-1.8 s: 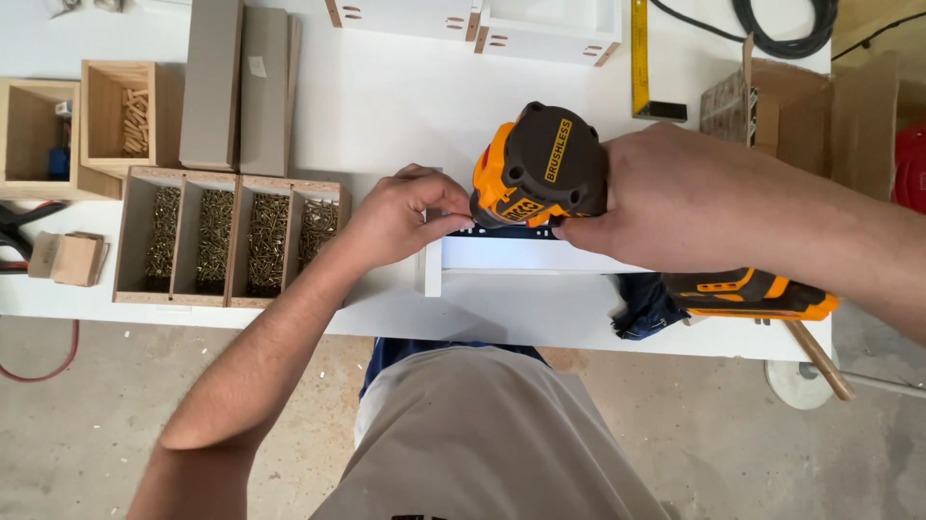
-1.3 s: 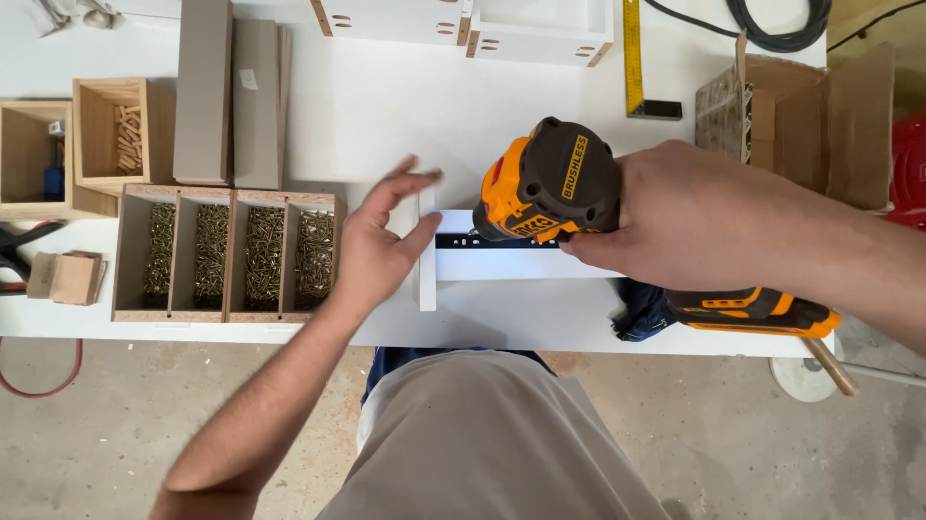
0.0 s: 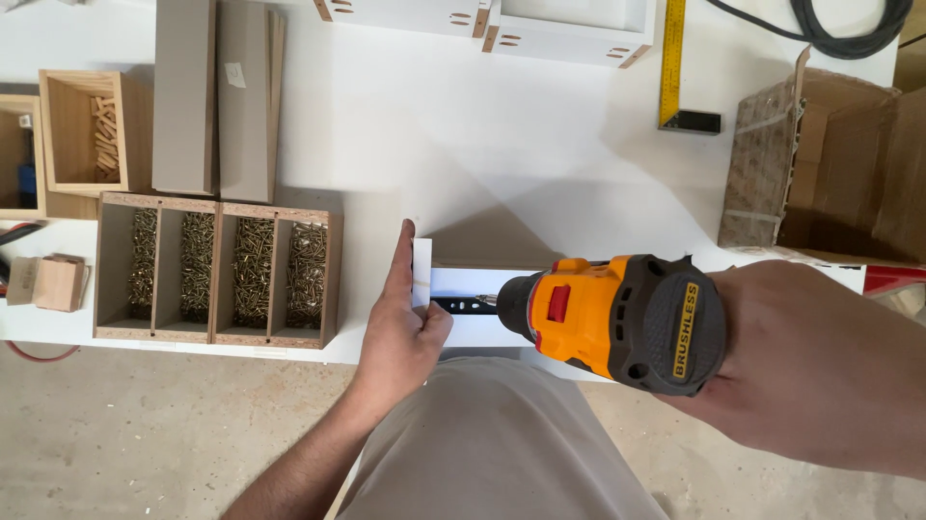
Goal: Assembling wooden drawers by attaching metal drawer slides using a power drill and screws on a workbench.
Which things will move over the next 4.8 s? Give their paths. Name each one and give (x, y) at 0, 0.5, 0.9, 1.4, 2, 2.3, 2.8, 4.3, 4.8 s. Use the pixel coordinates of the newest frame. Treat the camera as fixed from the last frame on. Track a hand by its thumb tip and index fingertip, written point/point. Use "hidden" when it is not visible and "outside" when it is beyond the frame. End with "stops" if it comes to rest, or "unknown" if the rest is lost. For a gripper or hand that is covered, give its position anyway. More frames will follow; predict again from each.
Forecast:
orange and black cordless drill: (622, 321) (619, 329) (579, 323) (546, 312) (535, 311) (536, 305) (538, 305) (543, 333) (543, 327)
white drawer with gray front and black slide: (489, 309) (490, 311) (479, 329) (519, 348) (515, 344) (513, 340) (511, 342) (465, 315) (462, 319)
left hand: (428, 313)/(402, 225) (431, 313)/(405, 226) (436, 318)/(435, 247) (471, 321)/(481, 308) (467, 315)/(473, 307) (467, 313)/(470, 304) (468, 315)/(472, 306) (440, 310)/(418, 223) (433, 313)/(429, 232)
right hand: (642, 372)/(603, 325) (644, 384)/(669, 372) (628, 380)/(682, 388) (585, 374)/(626, 372) (565, 367)/(617, 369) (564, 359)/(601, 355) (564, 358)/(610, 355) (590, 363)/(586, 366) (622, 372)/(584, 357)

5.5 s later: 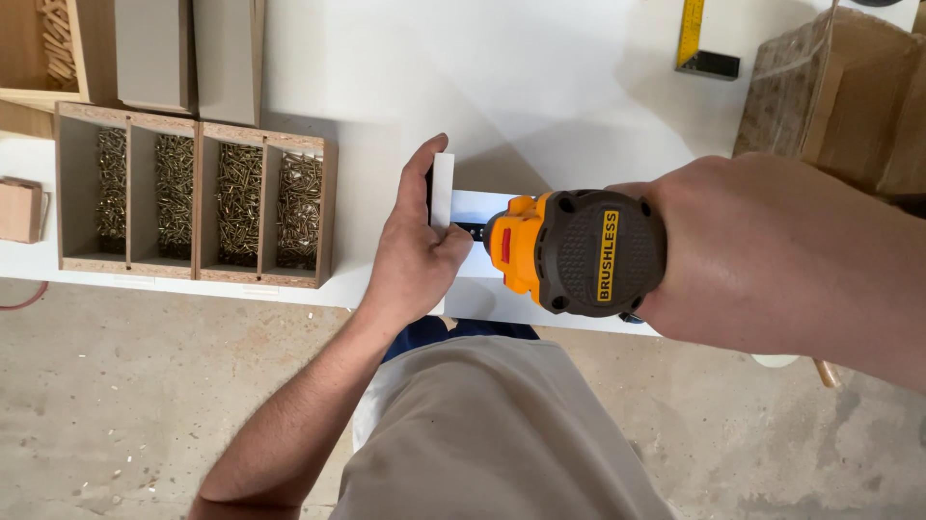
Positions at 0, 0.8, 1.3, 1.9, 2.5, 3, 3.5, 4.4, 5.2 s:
orange and black cordless drill: (582, 251) (572, 260) (569, 256) (573, 254) (571, 231) (570, 253) (572, 260) (566, 240) (573, 259)
right hand: (666, 274)/(624, 271) (656, 277)/(622, 269) (656, 267)/(634, 266) (657, 264)/(636, 263) (634, 253)/(629, 253) (668, 263)/(614, 267) (666, 266)/(626, 267) (619, 260)/(606, 219) (673, 271)/(630, 277)

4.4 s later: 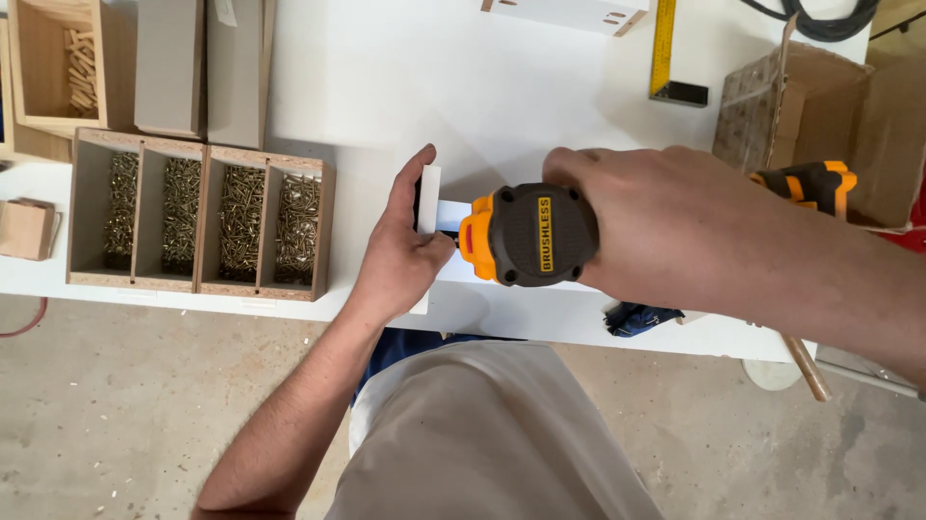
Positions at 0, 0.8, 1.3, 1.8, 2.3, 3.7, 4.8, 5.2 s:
orange and black cordless drill: (532, 234) (543, 254) (542, 253) (542, 248) (539, 241) (551, 269) (571, 264) (565, 282)
white drawer with gray front and black slide: (456, 251) (457, 254) (456, 254) (457, 251) (459, 252) (475, 240) stops
left hand: (435, 246)/(433, 153) (431, 246)/(434, 151) (432, 245)/(435, 152) (435, 241)/(418, 153) (476, 285)/(452, 242) (470, 278)/(452, 247) stops
right hand: (579, 250)/(567, 215) (627, 258)/(592, 268) (627, 253)/(602, 268) (623, 244)/(605, 261) (602, 246)/(603, 257) (629, 250)/(596, 243) (617, 247)/(603, 254) (610, 250)/(598, 250)

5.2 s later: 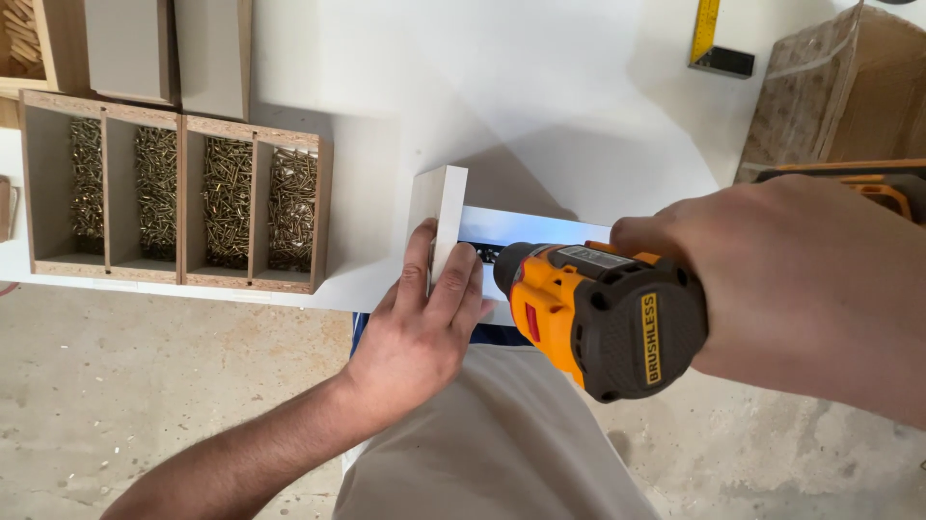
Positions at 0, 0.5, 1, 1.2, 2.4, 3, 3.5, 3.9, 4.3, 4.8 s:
orange and black cordless drill: (608, 315) (605, 299) (602, 287) (611, 298) (744, 169) stops
white drawer with gray front and black slide: (499, 248) (493, 247) (493, 245) (499, 241) (558, 248) (558, 248) (558, 248) (558, 248) (564, 250) (546, 213)
left hand: (494, 299)/(475, 267) (491, 298)/(471, 266) (496, 298)/(473, 265) (498, 295)/(479, 257) (418, 352)/(409, 390) (361, 349)/(354, 364) unknown
right hand: (677, 297)/(658, 291) (677, 296)/(667, 289) (693, 291)/(677, 296) (677, 318)/(655, 309) (731, 157)/(728, 161) (619, 327)/(612, 337) (526, 369)/(521, 388) (584, 355)/(590, 372) (665, 299)/(665, 253) (618, 230)/(634, 211)

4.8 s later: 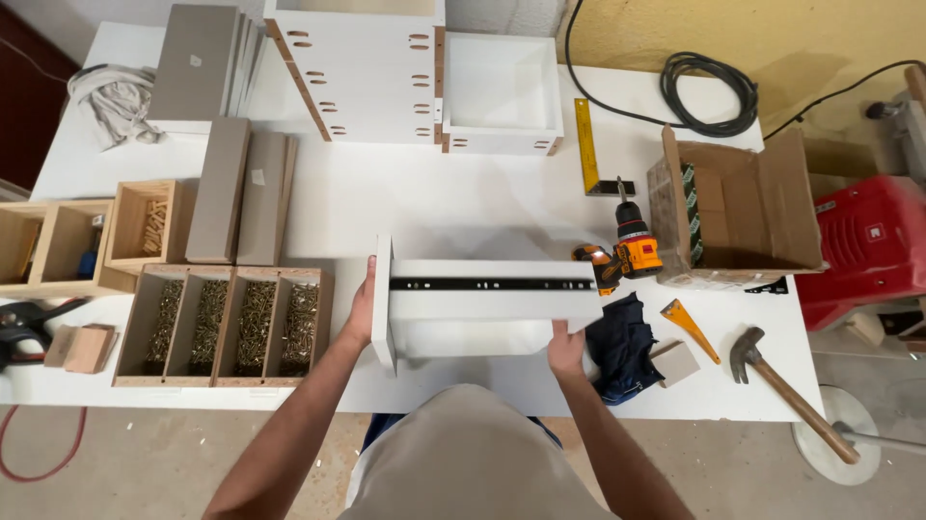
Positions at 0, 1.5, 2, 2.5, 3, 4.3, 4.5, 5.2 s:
white drawer with gray front and black slide: (477, 300) (460, 357) (458, 321) (455, 309) (462, 301) (462, 301) (462, 301) (437, 296)
dark navy cloth: (622, 350) (622, 350) (622, 350) (603, 376) (584, 416) (602, 369) stops
left hand: (372, 259)/(398, 273) (444, 405)/(444, 430) (445, 368)/(453, 384) (462, 364)/(470, 380) (611, 426)/(605, 441) (337, 367)/(338, 359) (299, 345)/(308, 315) (287, 330)/(298, 313)
right hand: (559, 320)/(570, 304) (442, 308)/(453, 307) (514, 255)/(512, 262) (608, 373)/(621, 388) (612, 443)/(610, 418) (557, 341)/(555, 332) (399, 356)/(399, 349) (329, 337)/(328, 325)

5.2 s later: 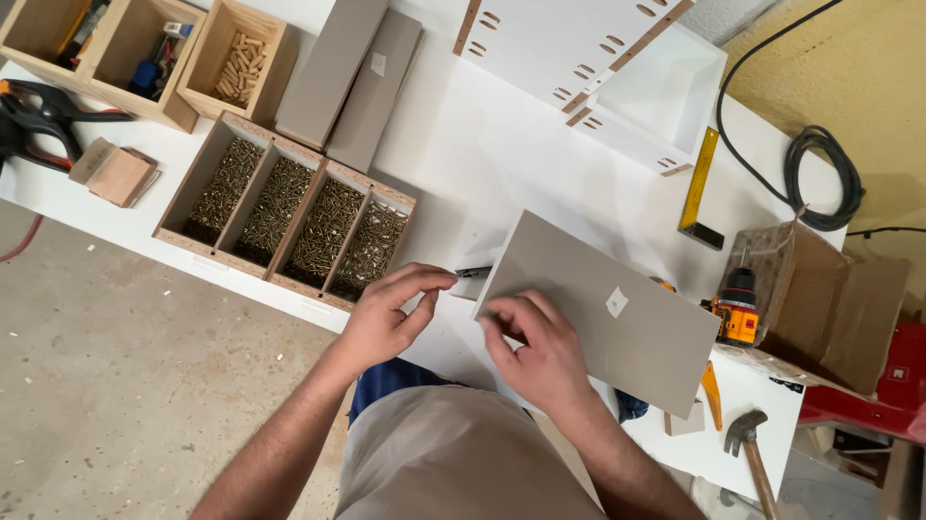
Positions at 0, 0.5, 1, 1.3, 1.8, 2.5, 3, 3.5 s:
left hand: (433, 292)/(458, 282) (440, 295)/(462, 288) (453, 313)/(463, 305) (450, 307)/(459, 304) (457, 317)/(465, 298) (490, 336)/(521, 223) (493, 347)/(520, 221) (489, 339)/(531, 211)
right hand: (481, 321)/(489, 309) (487, 310)/(490, 313) (496, 321)/(498, 316) (486, 322)/(484, 326) (494, 322)/(500, 324) (487, 314)/(497, 316) (505, 315)/(518, 314) (519, 301)/(537, 316)

